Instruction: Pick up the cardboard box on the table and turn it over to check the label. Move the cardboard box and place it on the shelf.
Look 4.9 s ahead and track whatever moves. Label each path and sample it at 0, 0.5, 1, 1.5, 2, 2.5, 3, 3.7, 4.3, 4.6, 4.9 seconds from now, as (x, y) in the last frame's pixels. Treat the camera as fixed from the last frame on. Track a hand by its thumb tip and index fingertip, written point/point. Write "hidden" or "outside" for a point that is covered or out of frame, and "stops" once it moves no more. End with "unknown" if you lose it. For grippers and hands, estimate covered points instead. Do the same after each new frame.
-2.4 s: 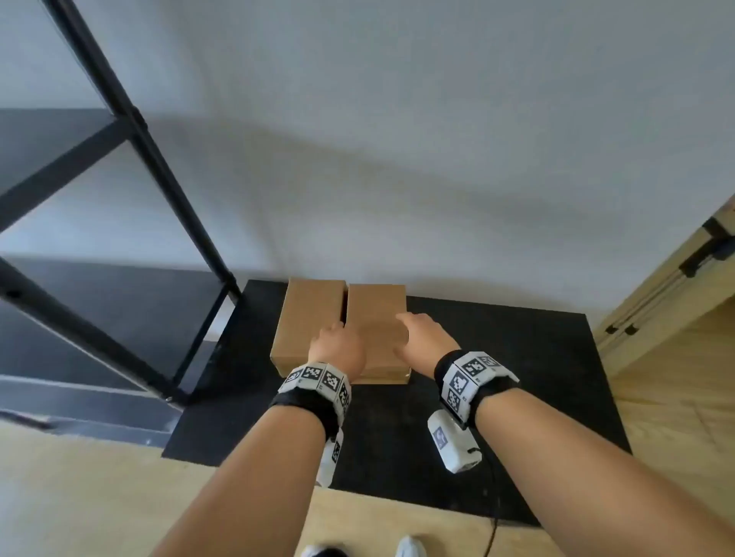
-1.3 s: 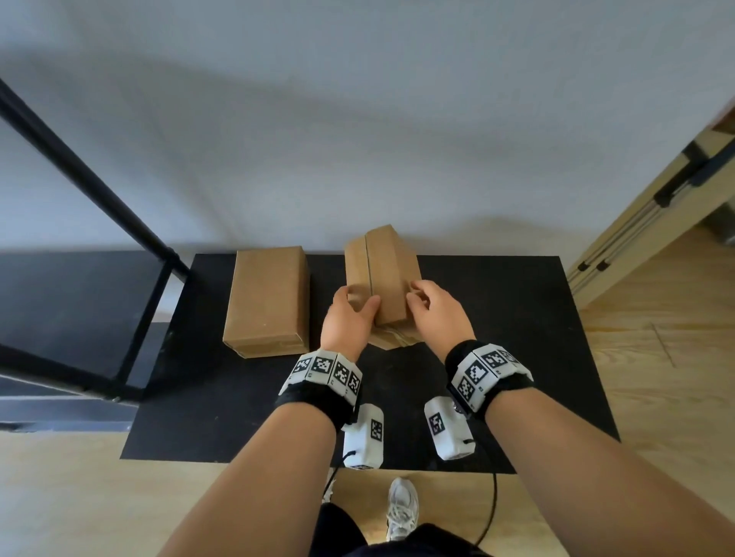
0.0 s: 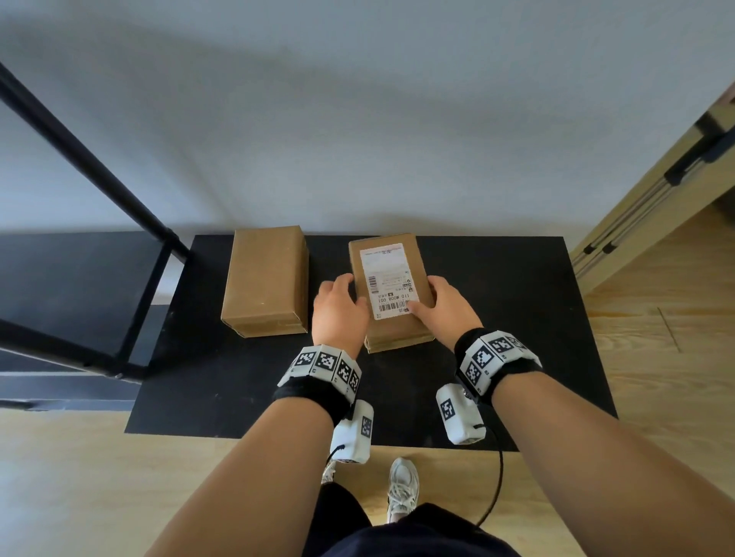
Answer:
brown cardboard box with shipping label: (392, 289) (393, 321) (382, 296) (384, 292) (387, 200) (402, 84) (414, 52) (418, 55) (395, 81) (390, 87) (323, 133)
left hand: (359, 294)/(347, 270) (372, 290)/(369, 265) (352, 288)/(343, 295) (356, 299)/(356, 307) (340, 216)/(337, 211) (317, 129)/(316, 103) (320, 116)/(311, 76) (328, 78)/(333, 74) (310, 81)/(326, 87) (304, 97)/(318, 98) (251, 148)/(247, 137)
right hand: (407, 301)/(421, 280) (416, 291)/(396, 273) (419, 287)/(434, 261) (413, 290)/(408, 287) (436, 209)/(430, 194) (471, 132)/(467, 96) (482, 112)/(489, 76) (493, 84)/(497, 68) (462, 88)/(463, 85) (456, 102)/(460, 88) (380, 142)/(376, 109)

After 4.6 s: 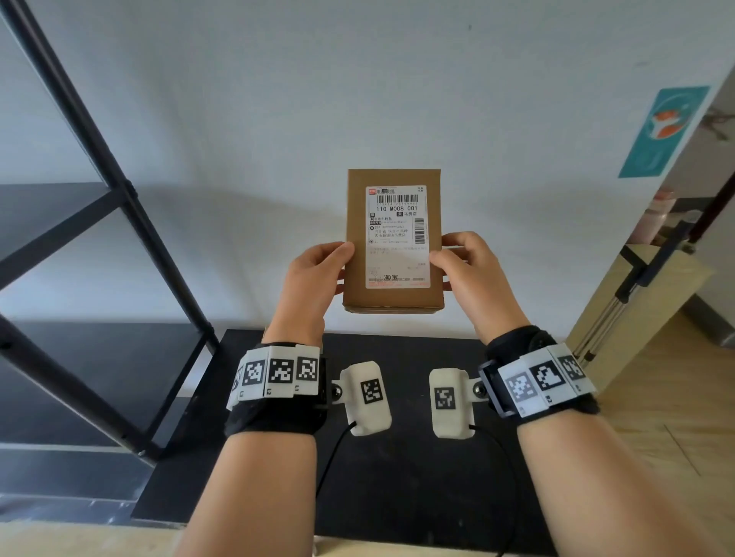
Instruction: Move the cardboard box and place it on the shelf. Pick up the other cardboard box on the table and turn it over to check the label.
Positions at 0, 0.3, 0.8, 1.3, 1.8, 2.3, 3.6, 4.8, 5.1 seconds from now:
brown cardboard box with shipping label: (394, 240) (361, 258) (222, 342) outside outside outside outside outside outside
left hand: (345, 244)/(351, 243) (311, 270)/(305, 262) (68, 415)/(65, 396) outside outside outside outside outside outside
right hand: (432, 249)/(435, 241) (388, 269)/(386, 251) (153, 376)/(165, 351) outside outside outside outside outside outside

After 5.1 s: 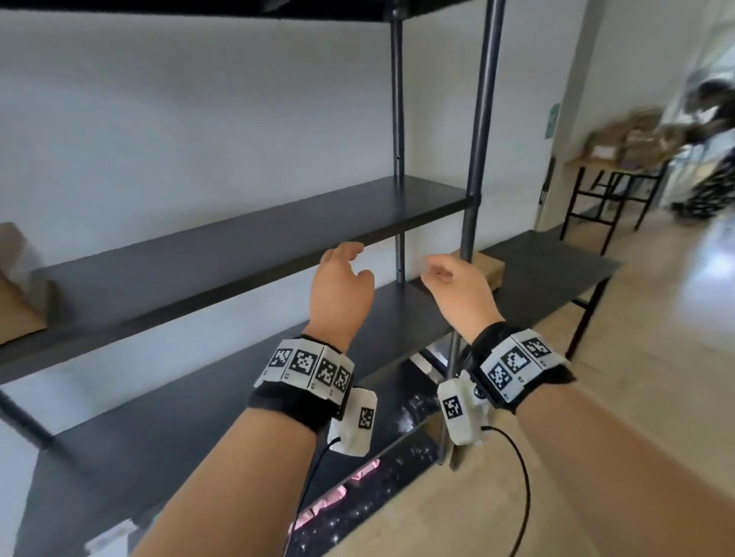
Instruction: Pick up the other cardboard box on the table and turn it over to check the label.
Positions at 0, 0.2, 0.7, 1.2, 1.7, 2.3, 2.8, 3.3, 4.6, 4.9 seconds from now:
brown cardboard box with shipping label: (482, 270) (482, 270) (482, 270) (482, 270) (475, 270) (469, 277) (473, 275) (481, 276) (489, 287) (496, 297)
left hand: (360, 273)/(361, 243) (459, 266)/(456, 243) (540, 266)/(531, 253) (517, 254)/(508, 250) (491, 260)/(480, 261) (485, 267)/(475, 273) (489, 263)/(475, 263) (495, 260)/(481, 264) (495, 266)/(479, 259) (495, 270)/(480, 266)
right hand: (427, 271)/(422, 257) (514, 270)/(506, 258) (588, 266)/(581, 257) (558, 246)/(555, 240) (516, 246)/(509, 243) (501, 258)/(494, 259) (505, 262)/(499, 264) (509, 256)/(499, 253) (510, 261)/(495, 260) (508, 262)/(490, 264)

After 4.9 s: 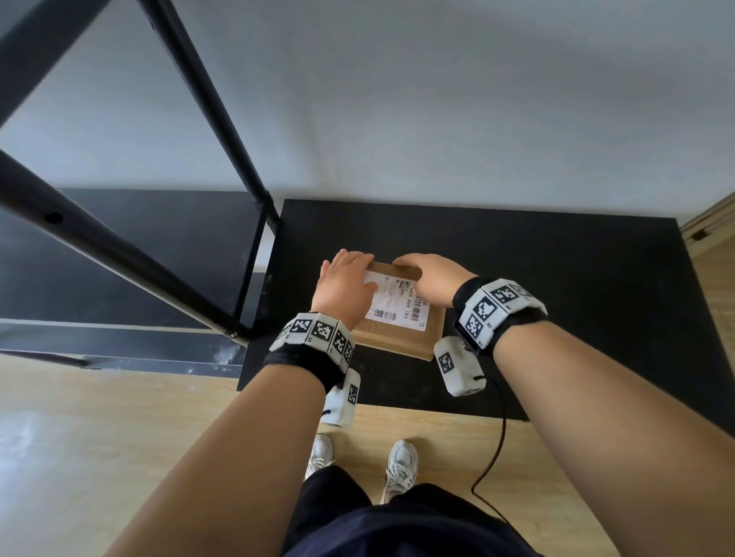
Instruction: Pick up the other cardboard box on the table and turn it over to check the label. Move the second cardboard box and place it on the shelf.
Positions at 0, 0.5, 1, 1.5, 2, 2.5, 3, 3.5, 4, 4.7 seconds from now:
brown cardboard box with shipping label: (394, 310) (385, 292) (384, 288) (397, 209) (426, 67) outside (466, 15) (464, 34) (471, 60) (293, 254)
left hand: (371, 280)/(369, 252) (360, 282)/(338, 277) (363, 284)/(349, 289) (366, 209)/(351, 206) (369, 87)/(349, 69) (395, 63)/(370, 17) (389, 40)/(364, 15) (399, 36)/(369, 30) (407, 80)/(375, 57) (249, 259)/(231, 244)
right hand: (415, 281)/(394, 259) (413, 274)/(436, 252) (404, 287)/(413, 290) (421, 219)/(424, 214) (455, 97)/(477, 57) (505, 69)/outside (512, 62)/(539, 7) (515, 72)/(519, 41) (518, 87)/(538, 48) (301, 211)/(339, 212)

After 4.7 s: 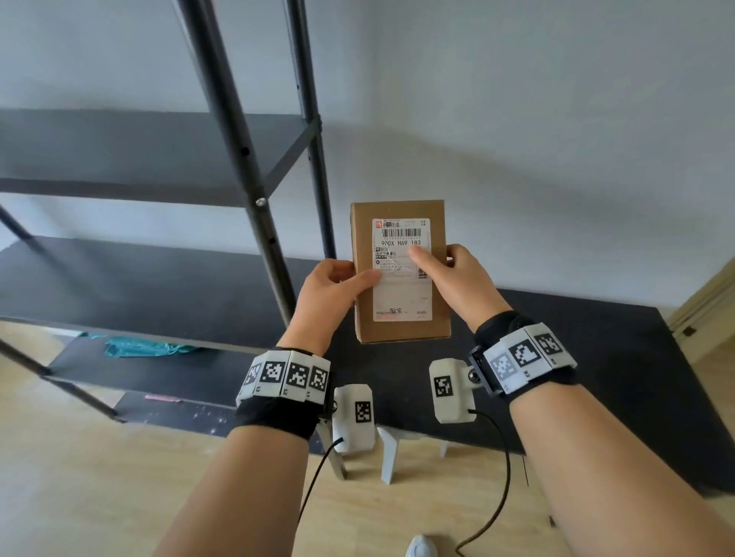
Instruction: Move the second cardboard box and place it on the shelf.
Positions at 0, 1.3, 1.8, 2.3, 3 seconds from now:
brown cardboard box with shipping label: (400, 271) outside outside outside outside
left hand: (378, 269)/(359, 267) outside outside outside outside
right hand: (412, 245)/(424, 253) outside outside outside outside

